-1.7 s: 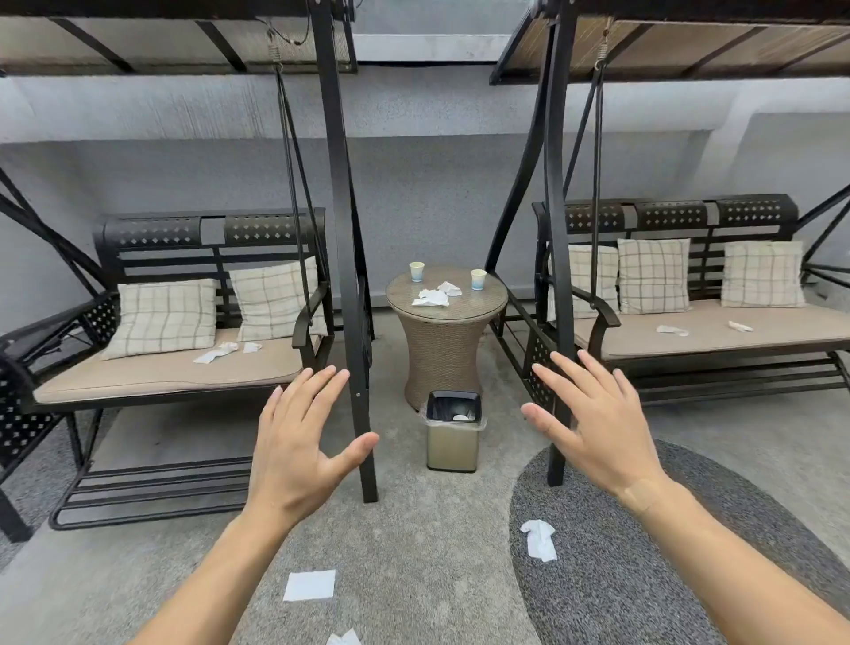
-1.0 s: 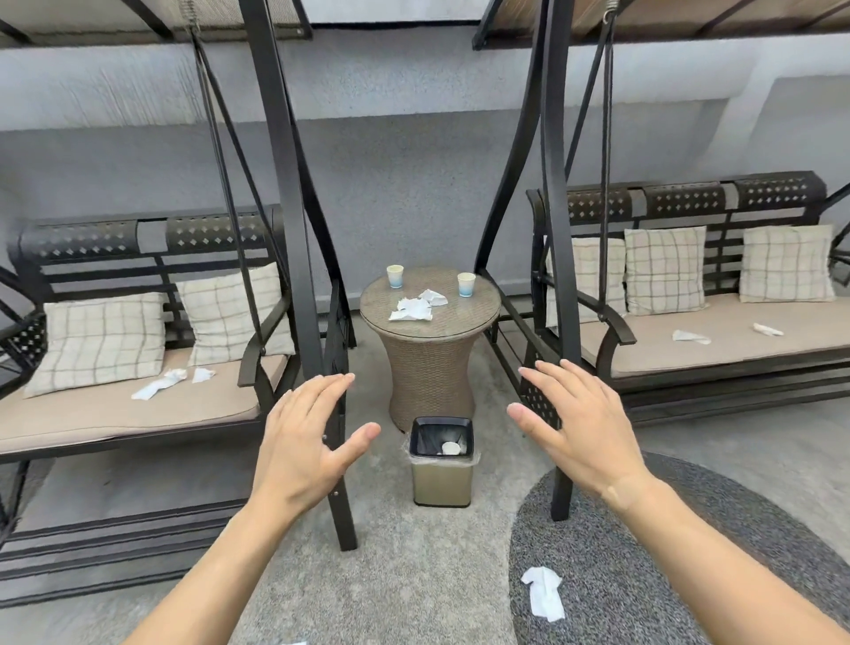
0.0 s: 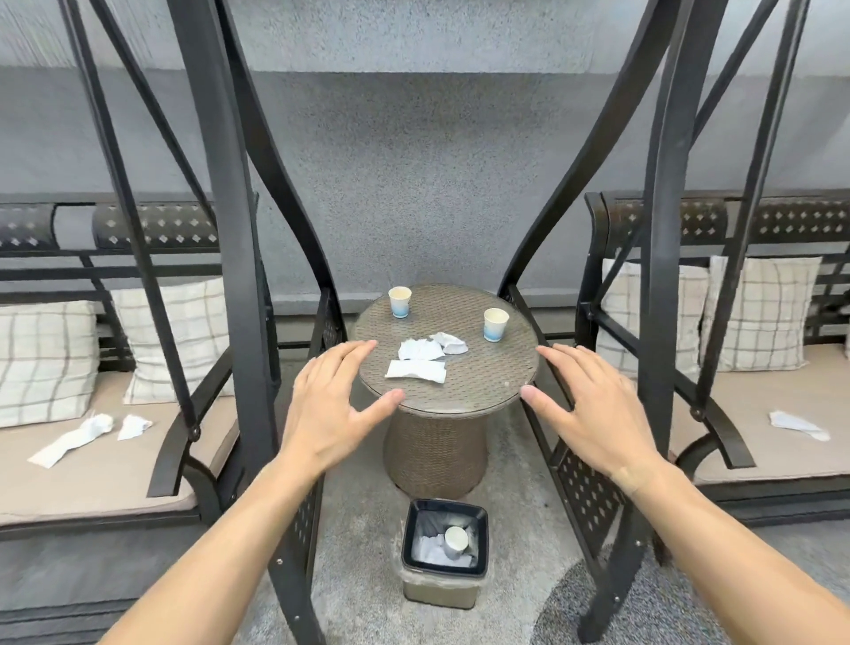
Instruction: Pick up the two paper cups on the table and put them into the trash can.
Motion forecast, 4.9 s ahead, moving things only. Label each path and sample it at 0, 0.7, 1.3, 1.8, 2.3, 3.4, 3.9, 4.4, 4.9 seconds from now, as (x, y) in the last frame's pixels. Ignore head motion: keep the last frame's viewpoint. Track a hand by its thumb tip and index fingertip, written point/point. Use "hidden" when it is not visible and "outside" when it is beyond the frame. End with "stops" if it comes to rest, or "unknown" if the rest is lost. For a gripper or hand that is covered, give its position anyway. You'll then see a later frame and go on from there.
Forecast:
blue and white paper cup: (400, 301) (400, 301) (400, 301) (400, 298) (408, 294) (402, 362) (422, 464) (433, 548) (428, 551)
blue and white paper cup: (495, 323) (495, 323) (495, 323) (494, 320) (493, 313) (482, 364) (473, 464) (455, 548) (450, 551)
left hand: (397, 387)/(376, 339) (448, 287)/(428, 273) (423, 290)/(405, 284) (414, 305)/(386, 292) (420, 295)/(400, 283) (417, 365)/(397, 344) (432, 470)/(418, 446) (439, 556)/(423, 525) (438, 540)/(423, 513)
right hand: (527, 382)/(540, 343) (524, 286)/(529, 272) (491, 298)/(507, 285) (480, 320)/(501, 304) (481, 308)/(499, 298) (467, 362)/(489, 338) (463, 461)/(479, 442) (451, 553)/(456, 525) (450, 539)/(460, 515)

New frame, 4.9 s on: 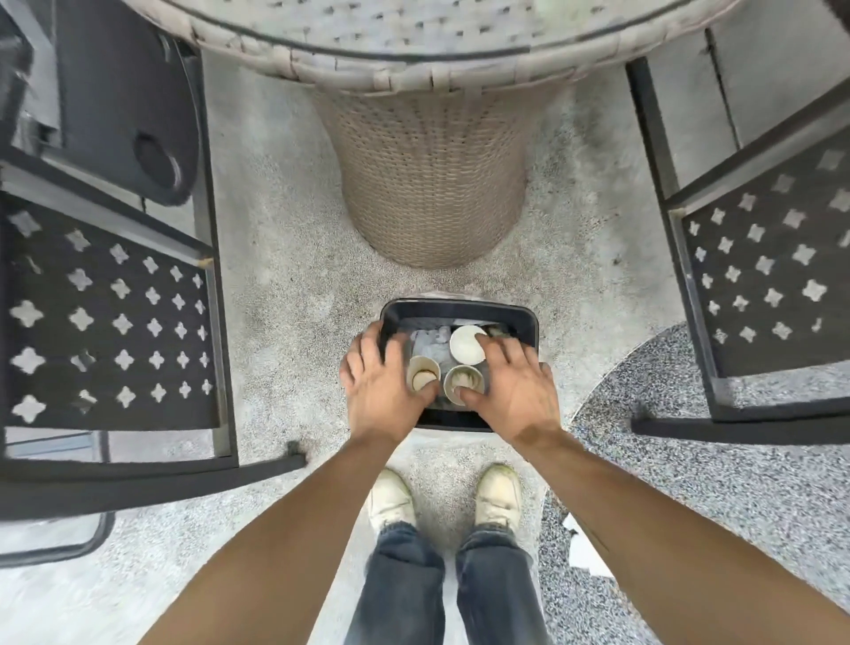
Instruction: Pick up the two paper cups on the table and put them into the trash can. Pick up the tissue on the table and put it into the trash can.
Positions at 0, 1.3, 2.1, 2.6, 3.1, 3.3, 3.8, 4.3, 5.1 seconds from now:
bunch of white tissues: outside outside outside outside outside outside outside outside (445, 358)

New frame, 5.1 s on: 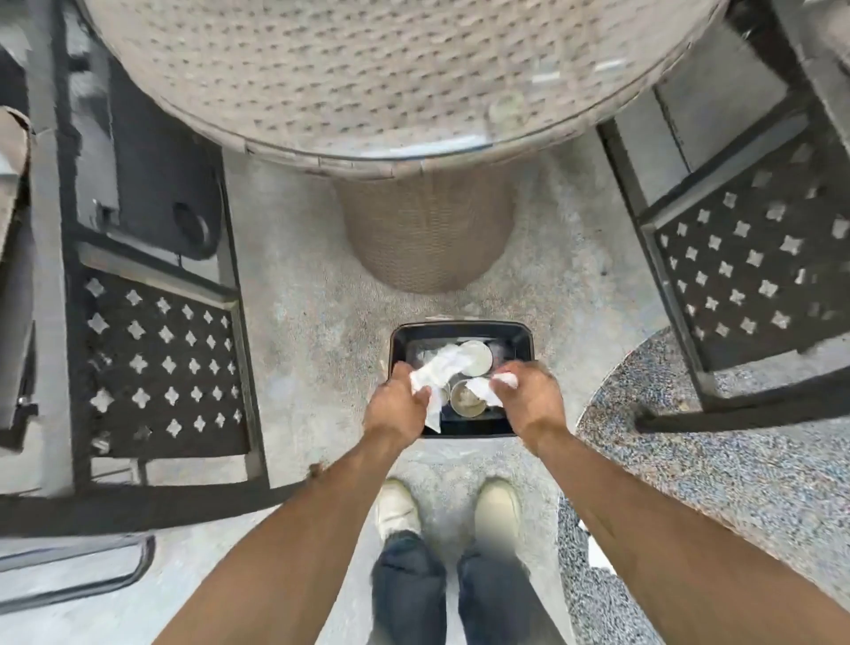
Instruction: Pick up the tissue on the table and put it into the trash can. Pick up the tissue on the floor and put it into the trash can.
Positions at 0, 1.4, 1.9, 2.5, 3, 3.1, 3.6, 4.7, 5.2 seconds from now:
rectangular white tissue: hidden hidden outside outside outside outside outside (246, 641) outside

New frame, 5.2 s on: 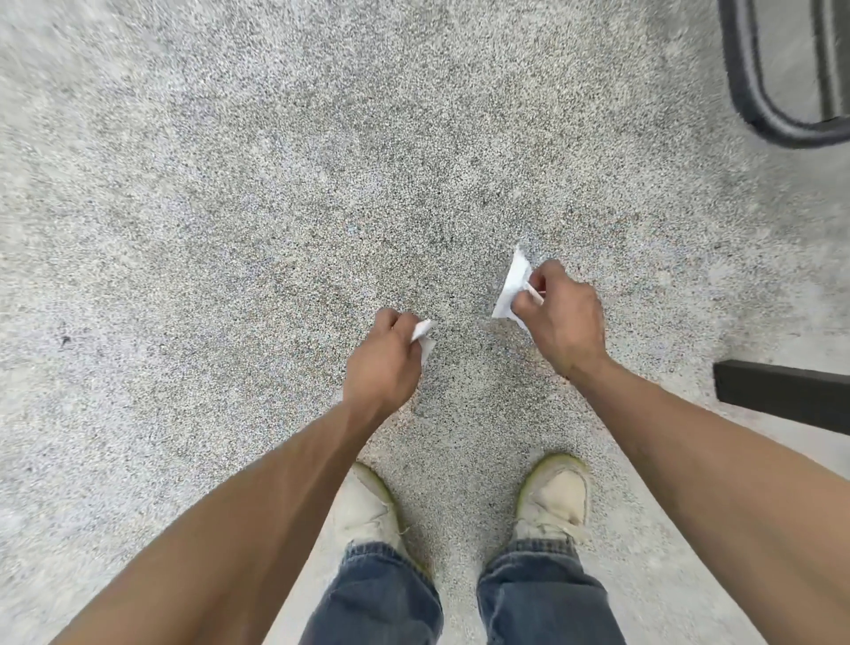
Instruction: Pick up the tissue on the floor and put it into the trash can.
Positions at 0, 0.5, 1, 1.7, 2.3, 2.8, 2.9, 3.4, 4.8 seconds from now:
small folded white tissue: (422, 334) outside hidden hidden outside outside outside hidden hidden
rectangular white tissue: (517, 286) outside hidden hidden outside outside outside hidden hidden
left hand: (423, 323)/(419, 320) outside/(841, 55) unknown
right hand: (527, 293)/(537, 282) outside unknown

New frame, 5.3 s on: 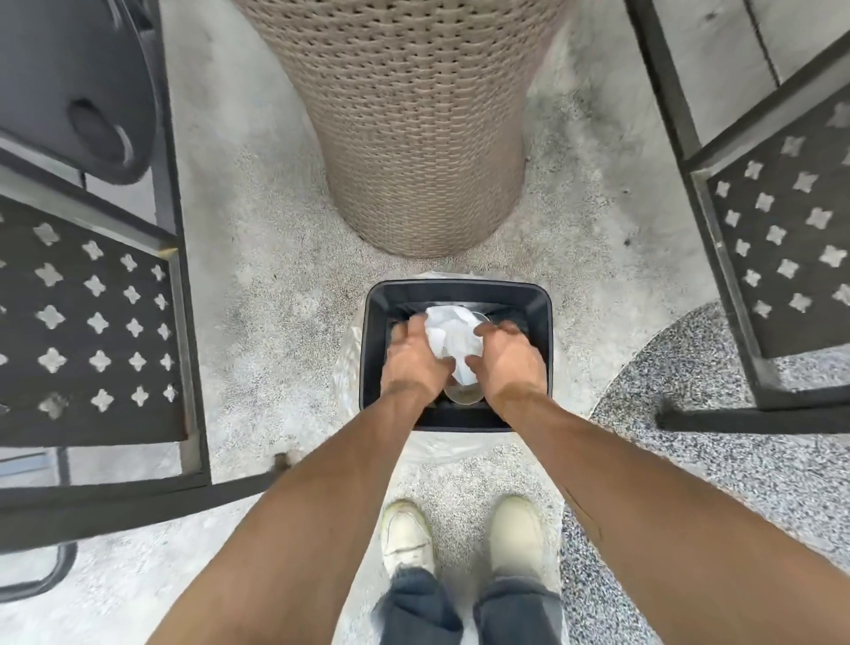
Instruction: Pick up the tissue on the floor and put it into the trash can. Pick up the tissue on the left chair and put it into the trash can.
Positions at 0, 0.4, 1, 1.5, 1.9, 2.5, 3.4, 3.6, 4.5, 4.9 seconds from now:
left hand: (448, 360)/(425, 323) (420, 319)/(401, 275) unknown
right hand: (475, 355)/(484, 335) (466, 321)/(476, 282) unknown

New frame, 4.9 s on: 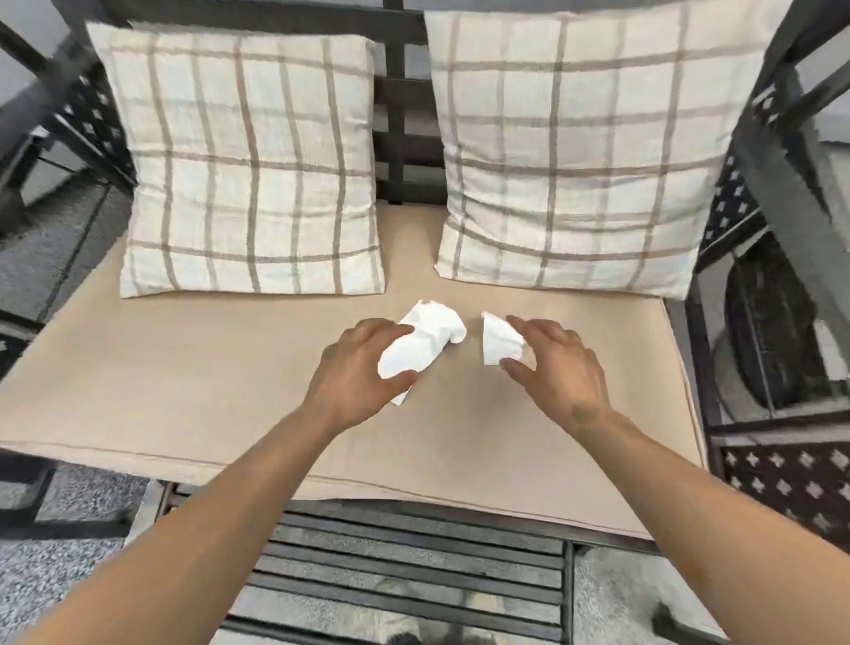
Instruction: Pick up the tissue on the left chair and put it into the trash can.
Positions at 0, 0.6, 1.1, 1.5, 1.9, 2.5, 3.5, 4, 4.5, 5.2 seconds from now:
long crumpled white tissue: (420, 342) (424, 341) (386, 362) (397, 351) (449, 338) hidden hidden hidden hidden outside
small crumpled white tissue: (501, 339) (496, 347) (424, 338) (439, 346) (525, 338) hidden hidden hidden hidden outside
left hand: (413, 369)/(411, 324) (412, 372)/(424, 327) (358, 364)/(380, 357) (376, 344)/(388, 350) (422, 307)/(444, 312) unknown
right hand: (507, 354)/(511, 311) (504, 342)/(499, 339) (422, 353)/(429, 314) (438, 349)/(449, 345) (525, 330)/(527, 316) unknown

